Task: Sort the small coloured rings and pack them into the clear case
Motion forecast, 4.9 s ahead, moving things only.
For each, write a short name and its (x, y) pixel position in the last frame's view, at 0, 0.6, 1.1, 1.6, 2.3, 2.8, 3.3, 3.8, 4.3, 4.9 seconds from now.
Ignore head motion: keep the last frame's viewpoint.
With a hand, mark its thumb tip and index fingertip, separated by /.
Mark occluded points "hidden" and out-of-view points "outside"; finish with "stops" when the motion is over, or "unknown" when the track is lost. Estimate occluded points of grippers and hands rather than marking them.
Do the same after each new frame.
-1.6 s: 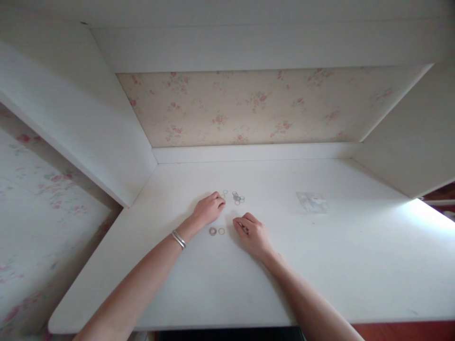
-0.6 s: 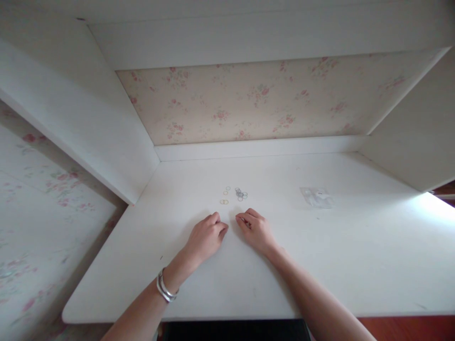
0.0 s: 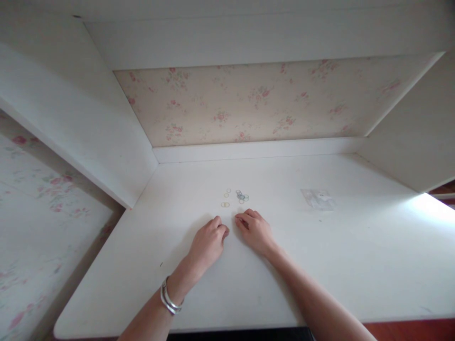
small yellow ring: (227, 205) (231, 210) (223, 230) (223, 232) (227, 229) hidden hidden hidden hidden hidden
small yellow ring: (223, 205) (223, 205) (223, 205) (223, 205) (223, 210) (229, 229) (229, 231) (228, 233) (226, 231) hidden
left hand: (224, 232)/(227, 236) (218, 227)/(220, 223) (213, 223)/(217, 223) (216, 221)/(219, 222) (221, 210)/(223, 213) (227, 228)/(228, 233) (230, 232)/(229, 235) (229, 234)/(229, 236) (220, 217)/(222, 222) (216, 214)/(218, 215)
right hand: (238, 219)/(234, 219) (235, 213)/(233, 216) (228, 232)/(225, 234) (228, 234)/(225, 235) (238, 216)/(236, 219) (238, 215)/(237, 218) (244, 210)/(242, 212) (243, 212)/(241, 215) (243, 211)/(241, 204) (245, 211)/(243, 212)

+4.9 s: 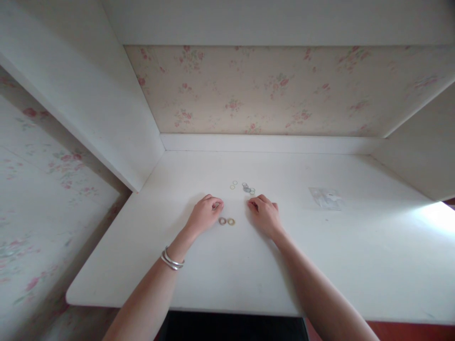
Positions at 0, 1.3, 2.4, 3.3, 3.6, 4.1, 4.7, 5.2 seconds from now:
small blue-grey ring: hidden hidden (245, 212) (241, 222) (241, 222) (241, 222) hidden hidden
small blue-grey ring: hidden hidden hidden (249, 195) (248, 194) (246, 214) (242, 222) (243, 223)
left hand: (222, 204)/(223, 205) (221, 205)/(224, 205) (221, 206)/(224, 206) (243, 198)/(244, 199) (248, 195)/(247, 196) (244, 213)/(244, 216) (239, 223)/(239, 229) (241, 224)/(240, 227)
right hand: (251, 203)/(248, 205) (253, 201)/(251, 195) (248, 213)/(244, 213) (263, 207)/(256, 206) (264, 205)/(257, 205) (259, 207)/(255, 202) (256, 204)/(252, 204) (260, 202)/(256, 203)

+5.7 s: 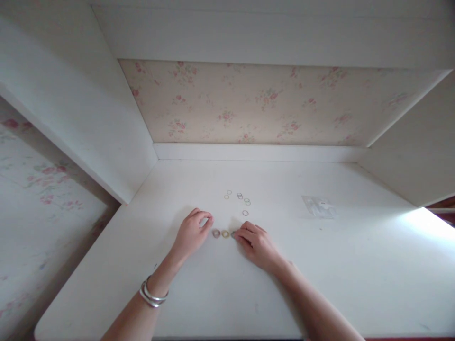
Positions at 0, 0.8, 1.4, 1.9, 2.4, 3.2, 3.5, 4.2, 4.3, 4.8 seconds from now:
small blue-grey ring: (239, 195) (239, 195) (239, 195) (239, 195) (239, 195) (240, 194) (239, 195) (237, 232) stops
left hand: (211, 218)/(212, 219) (213, 220)/(214, 222) (214, 220)/(214, 222) (216, 221)/(216, 223) (230, 203)/(231, 205) (241, 197)/(241, 196) (239, 196)/(239, 198) (237, 231)/(236, 235) (236, 232)/(235, 236) (230, 230)/(230, 232)
right hand: (240, 236)/(234, 238) (253, 220)/(249, 213) (251, 220)/(248, 222) (251, 221)/(248, 223) (254, 218)/(251, 221) (258, 214)/(253, 216) (257, 215)/(252, 216) (256, 216)/(251, 217) (256, 217)/(251, 215) (253, 221)/(248, 219)

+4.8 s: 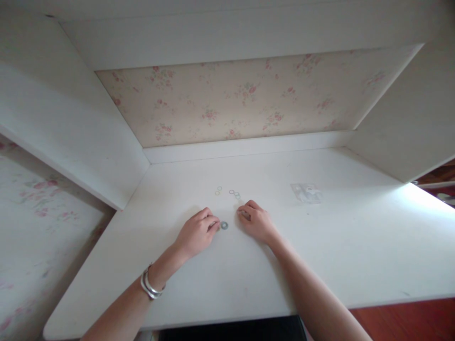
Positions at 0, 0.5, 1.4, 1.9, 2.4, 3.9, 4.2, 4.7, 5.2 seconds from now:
small yellow ring: (218, 192) (218, 192) (218, 192) (218, 192) (218, 192) (215, 193) (220, 202) (212, 229) (213, 228)
small blue-grey ring: (238, 212) (229, 218) (222, 224) hidden hidden hidden hidden hidden hidden
small blue-grey ring: (232, 191) (232, 191) (232, 191) (232, 193) (222, 220) (221, 226) hidden hidden hidden
left hand: (218, 224)/(219, 226) (203, 221)/(205, 222) (216, 208)/(218, 210) (231, 193)/(231, 196) (221, 217)/(223, 220) (196, 212)/(199, 213) stops
right hand: (241, 214)/(238, 212) (234, 219)/(230, 221) (235, 214)/(232, 215) (244, 205)/(241, 207) (243, 207)/(240, 208) (217, 198)/(216, 197) (222, 203)/(221, 206) (216, 228)/(214, 232) (235, 200)/(234, 196)

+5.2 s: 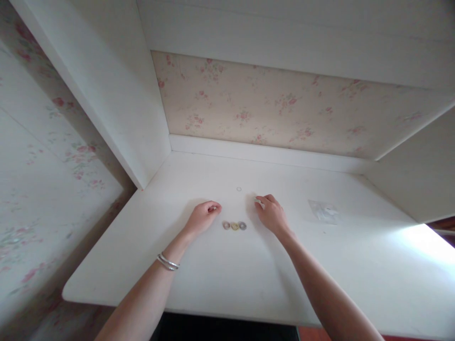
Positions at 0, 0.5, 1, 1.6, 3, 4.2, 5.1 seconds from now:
small green ring: (239, 189) (239, 189) (239, 189) (239, 189) (240, 189) (256, 226) hidden
small green ring: (256, 201) (256, 202) (257, 202) (257, 208) (253, 226) hidden hidden
small green ring: (255, 197) (259, 192) (263, 188) (263, 188) (263, 188) (263, 188) (257, 220)
left hand: (221, 208)/(222, 209) (221, 207)/(221, 209) (222, 208)/(221, 209) (222, 208)/(222, 209) (239, 191)/(239, 193) (238, 209)/(236, 210) (226, 214)/(226, 214)
right hand: (257, 203)/(255, 199) (259, 203)/(256, 204) (259, 204)/(257, 204) (260, 210)/(256, 211) (273, 213)/(268, 215) (270, 210)/(266, 208) (260, 218)/(256, 220)

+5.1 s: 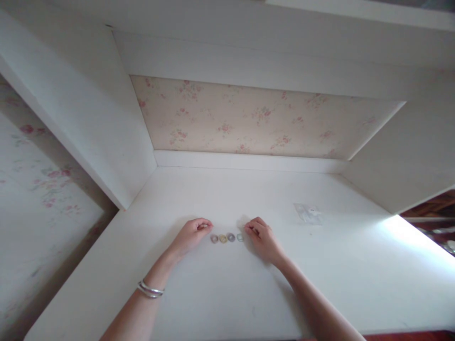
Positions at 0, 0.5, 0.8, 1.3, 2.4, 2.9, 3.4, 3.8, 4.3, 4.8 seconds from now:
clear compartment case: (309, 214) (309, 214) (309, 214) (309, 214) (210, 221) (212, 221) (208, 216) (221, 213) (224, 215) (225, 214)
clear case lid: hidden hidden hidden hidden (211, 216) (214, 216) (264, 210) (275, 213) stops
small green ring: (245, 229) (239, 237) (239, 237) (239, 237) hidden hidden hidden hidden hidden hidden
left hand: (212, 227)/(213, 227) (212, 226)/(213, 226) (212, 225)/(213, 226) (212, 227)/(214, 226) (215, 230)/(206, 205) (218, 232)/(209, 207) (216, 225)/(206, 203) (224, 221)/(216, 201) (222, 227)/(220, 207) (213, 236)/(215, 236)
right hand: (247, 227)/(244, 230) (243, 241)/(239, 240) (242, 241)/(238, 241) (296, 211)/(305, 204) (213, 224)/(214, 211) (220, 220)/(219, 211) (275, 204)/(270, 208) (287, 215)/(283, 222) (287, 217)/(284, 222) (269, 216)/(267, 220)

